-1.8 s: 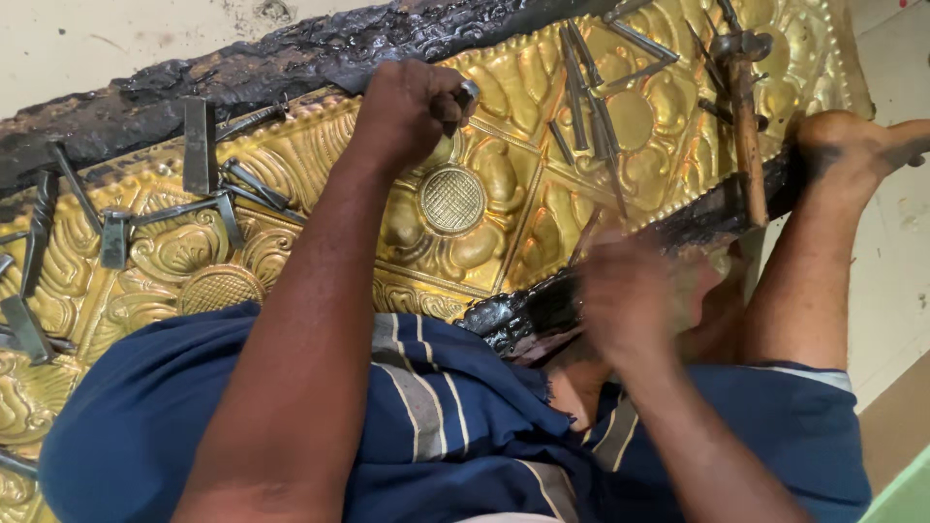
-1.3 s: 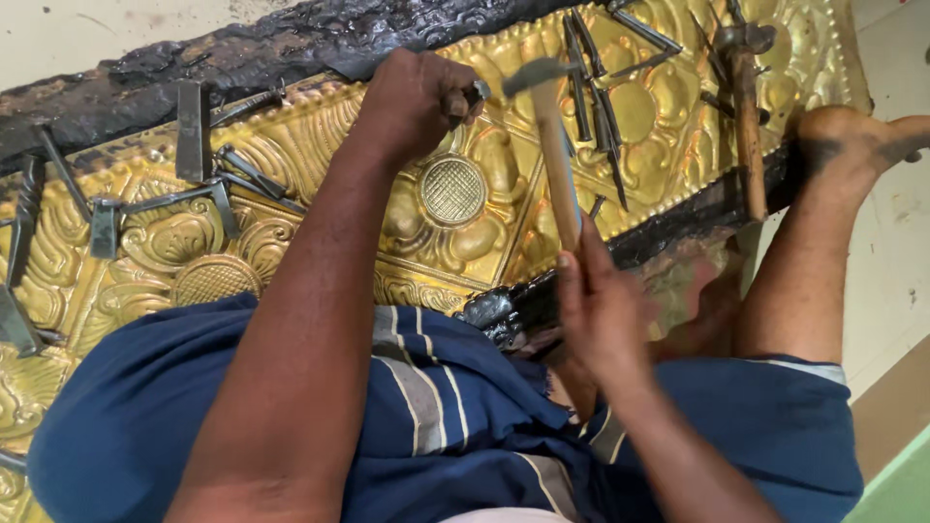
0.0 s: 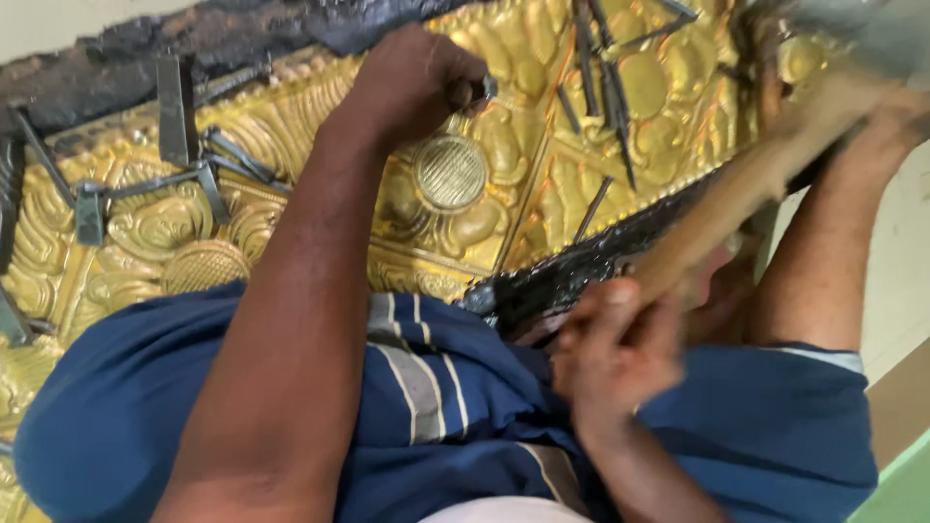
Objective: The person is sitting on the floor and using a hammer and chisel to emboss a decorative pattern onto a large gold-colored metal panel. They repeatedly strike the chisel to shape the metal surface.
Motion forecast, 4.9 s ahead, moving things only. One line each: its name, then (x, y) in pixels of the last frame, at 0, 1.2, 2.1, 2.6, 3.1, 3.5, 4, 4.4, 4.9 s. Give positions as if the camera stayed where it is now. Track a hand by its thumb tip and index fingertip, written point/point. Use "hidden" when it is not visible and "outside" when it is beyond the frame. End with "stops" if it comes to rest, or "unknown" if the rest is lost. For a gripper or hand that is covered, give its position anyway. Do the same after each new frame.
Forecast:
small hammer with light wooden handle: (756, 174) (583, 152) outside outside (543, 111) (543, 129) (651, 132) (577, 187) (557, 229)
short steel chisel: (482, 90) (405, 36) (424, 57) (435, 61) (439, 60) (448, 66) (463, 62) (426, 14) (384, 50)
left hand: (456, 91)/(469, 97) (413, 54)/(416, 48) (419, 59)/(420, 81) (425, 73)/(421, 89) (427, 71)/(430, 79) (430, 75)/(442, 80) (432, 75)/(450, 83) (414, 11)/(428, 19) (372, 54)/(367, 49)
right hand: (598, 286)/(619, 268) (578, 267)/(585, 232) (754, 146)/(785, 106) (798, 133)/(781, 143) (642, 182)/(641, 167) (658, 209)/(648, 213) (634, 232)/(633, 214) (571, 286)/(562, 272) (526, 308)/(597, 279)

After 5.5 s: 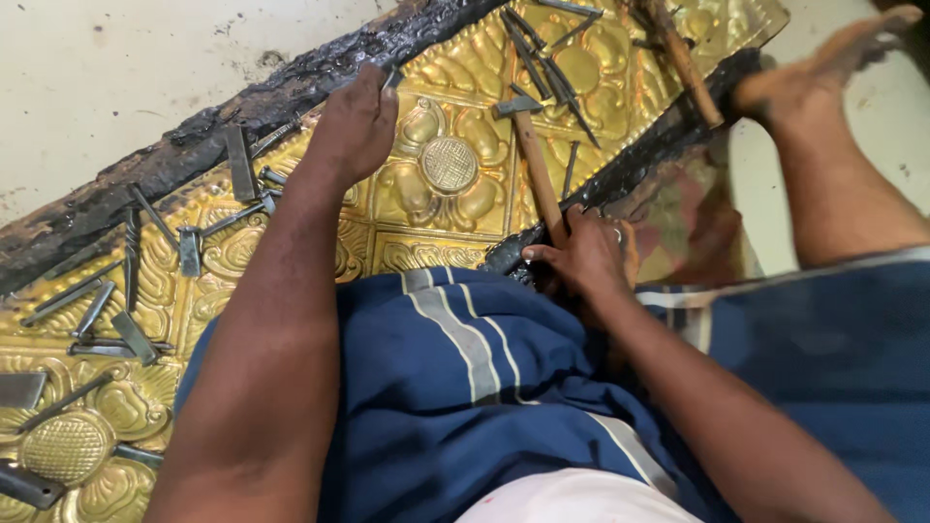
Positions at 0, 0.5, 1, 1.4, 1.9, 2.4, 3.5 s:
small hammer with light wooden handle: (535, 167) (530, 180) (525, 168) (537, 175) (531, 175) (547, 204) (548, 197)
short steel chisel: (391, 80) (386, 75) (381, 68) (395, 112) (334, 124) (386, 160) (434, 131)
left hand: (390, 87)/(382, 85) outside (400, 83)/(397, 81) (407, 121)/(400, 123) (357, 128)/(350, 130) (401, 173)/(384, 164) (444, 144)/(420, 148)
right hand: (525, 253)/(573, 219) (522, 258)/(564, 207) (514, 256)/(558, 211) (526, 265)/(558, 229) (541, 255)/(558, 230) (561, 246)/(557, 235) (552, 262)/(554, 240)

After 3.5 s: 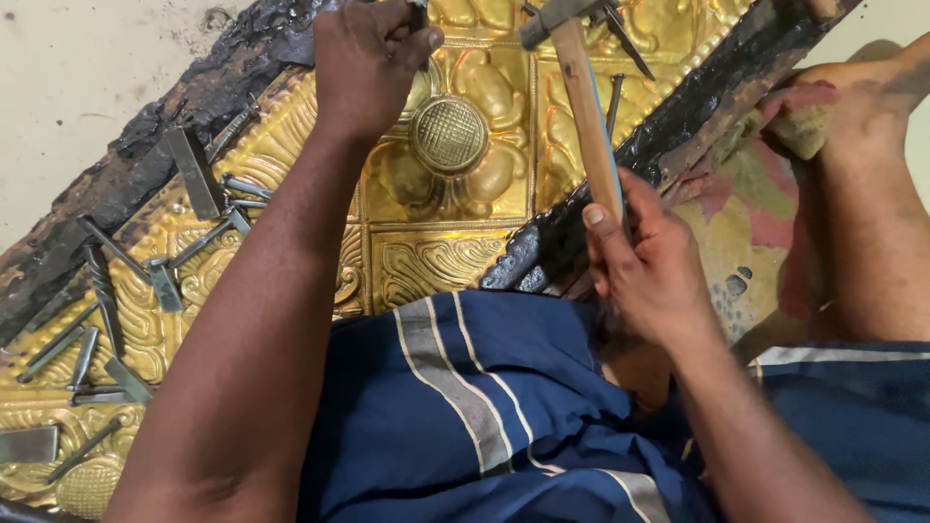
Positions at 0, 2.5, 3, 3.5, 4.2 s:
small hammer with light wooden handle: (584, 109) (602, 120) (605, 119) (596, 106) (767, 139)
short steel chisel: (417, 15) hidden hidden hidden (438, 66)
left hand: (434, 34)/(400, 43) (410, 47)/(390, 16) unknown
right hand: (587, 207)/(591, 169) (580, 207)/(589, 173) (620, 195)/(645, 148) (585, 190)/(613, 142) (626, 217)/(649, 176)

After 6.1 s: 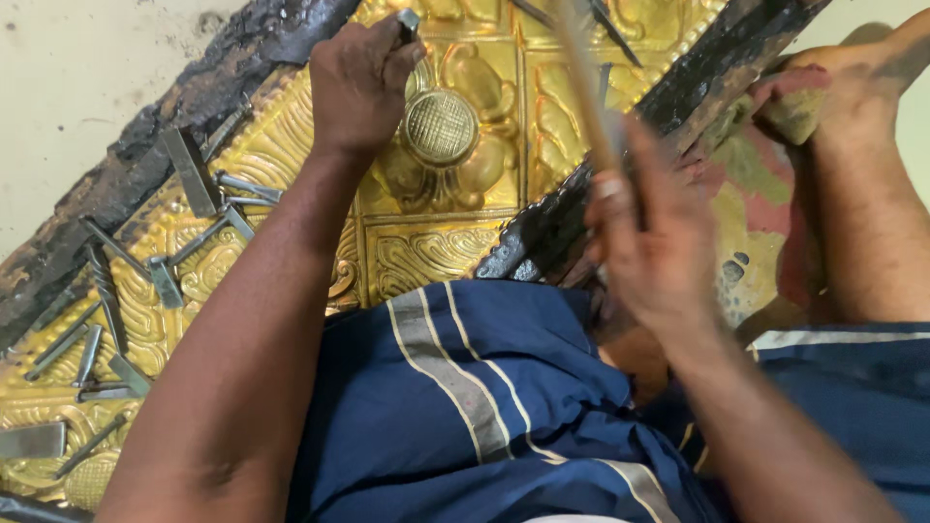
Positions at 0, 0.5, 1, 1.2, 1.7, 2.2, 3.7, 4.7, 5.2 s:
small hammer with light wooden handle: (584, 87) (617, 70) (603, 60) (678, 110) (569, 95) (551, 90) (572, 104) (633, 112) (739, 171)
short steel chisel: (405, 28) (396, 24) (386, 6) (414, 46) (404, 42) (419, 47) (425, 82) (406, 63) (414, 72)
left hand: (419, 40)/(403, 40) (410, 38)/(406, 34) (405, 40)/(403, 37) (417, 60)/(413, 54) (411, 51)/(409, 40) (408, 56)/(417, 40) (409, 78)/(424, 72) (398, 73)/(417, 58) (399, 70)/(412, 63)
right hand: (607, 183)/(625, 122) (622, 153)/(645, 85) (624, 156)/(645, 104) (630, 179)/(658, 122) (584, 196)/(599, 147) (593, 186)/(619, 132) (580, 206)/(591, 172) (609, 175)/(622, 133) (612, 198)/(619, 178)

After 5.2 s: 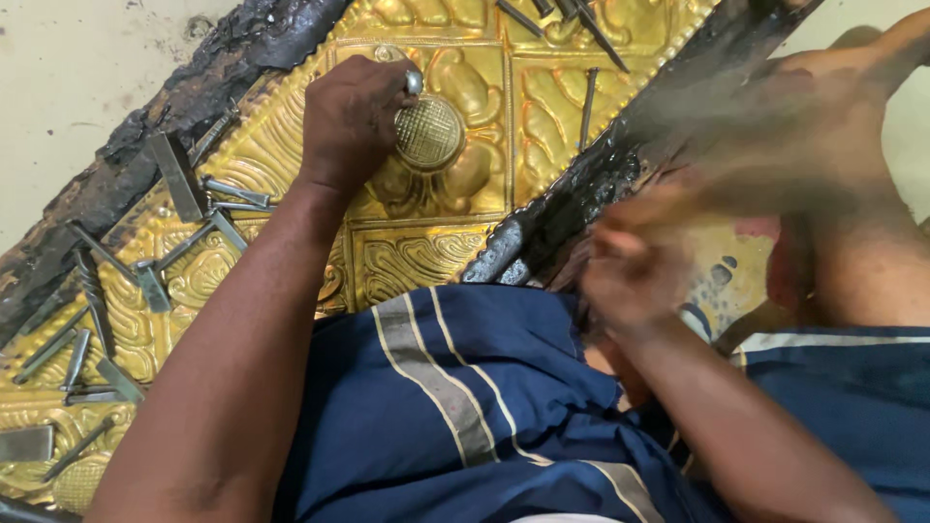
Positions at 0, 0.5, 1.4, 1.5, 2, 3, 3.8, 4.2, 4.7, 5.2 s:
small hammer with light wooden handle: (727, 182) (782, 182) (614, 87) (734, 97) (665, 157) (487, 42) outside outside outside (554, 158)
short steel chisel: (411, 84) (407, 90) (394, 87) (400, 87) outside (320, 30) (335, 23) (348, 7) (355, 4) outside
left hand: (397, 82)/(409, 76) (403, 86)/(413, 73) (384, 80)/(400, 68) (392, 87)/(405, 75) outside (335, 42)/(336, 46) (344, 36)/(343, 65) (352, 25)/(350, 52) (348, 15)/(350, 40) outside
right hand: (603, 208)/(609, 188) (620, 225)/(652, 172) (626, 185)/(648, 143) (641, 200)/(660, 159) (624, 205)/(640, 166) (528, 159)/(533, 78) outside (498, 45)/outside (532, 35)/outside (587, 248)/(595, 191)

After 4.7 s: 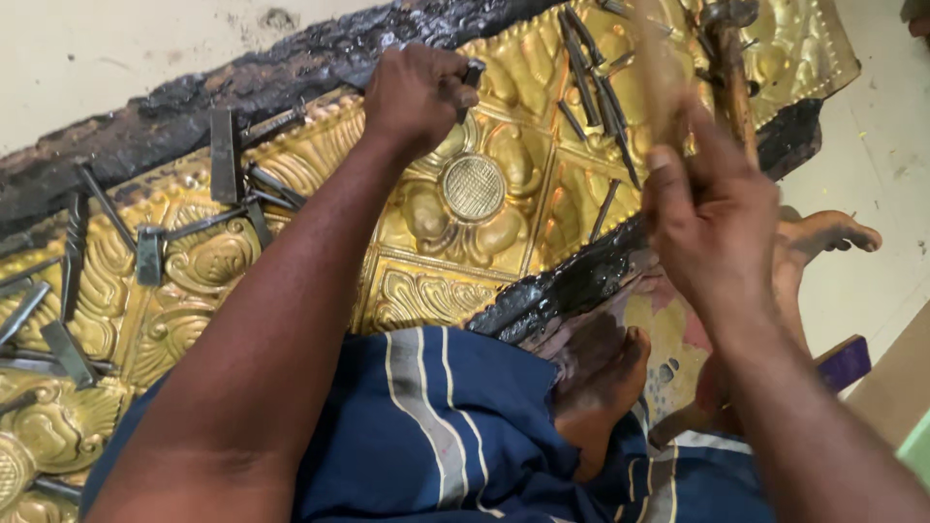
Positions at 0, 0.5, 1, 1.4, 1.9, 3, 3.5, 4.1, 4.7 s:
small hammer with light wooden handle: (657, 73) (604, 253) (573, 346) (581, 360) (629, 323) (593, 318) (571, 297) stops
short steel chisel: (472, 74) (451, 41) (264, 4) (158, 186) (217, 301) (303, 93) (447, 161) (425, 157) (430, 167)
left hand: (462, 79)/(456, 98) (443, 38)/(453, 23) (297, 32)/outside (158, 210)/(160, 206) (251, 337)/(237, 314) (294, 134)/(301, 100) (458, 176)/(443, 164) (444, 163)/(418, 161) (440, 192)/(412, 174)
right hand: (651, 168)/(674, 109) (619, 334)/(626, 289) (578, 428)/(586, 375) (586, 427)/(597, 375) (658, 421)/(660, 362) (606, 405)/(613, 354) (568, 383)/(590, 336) stops

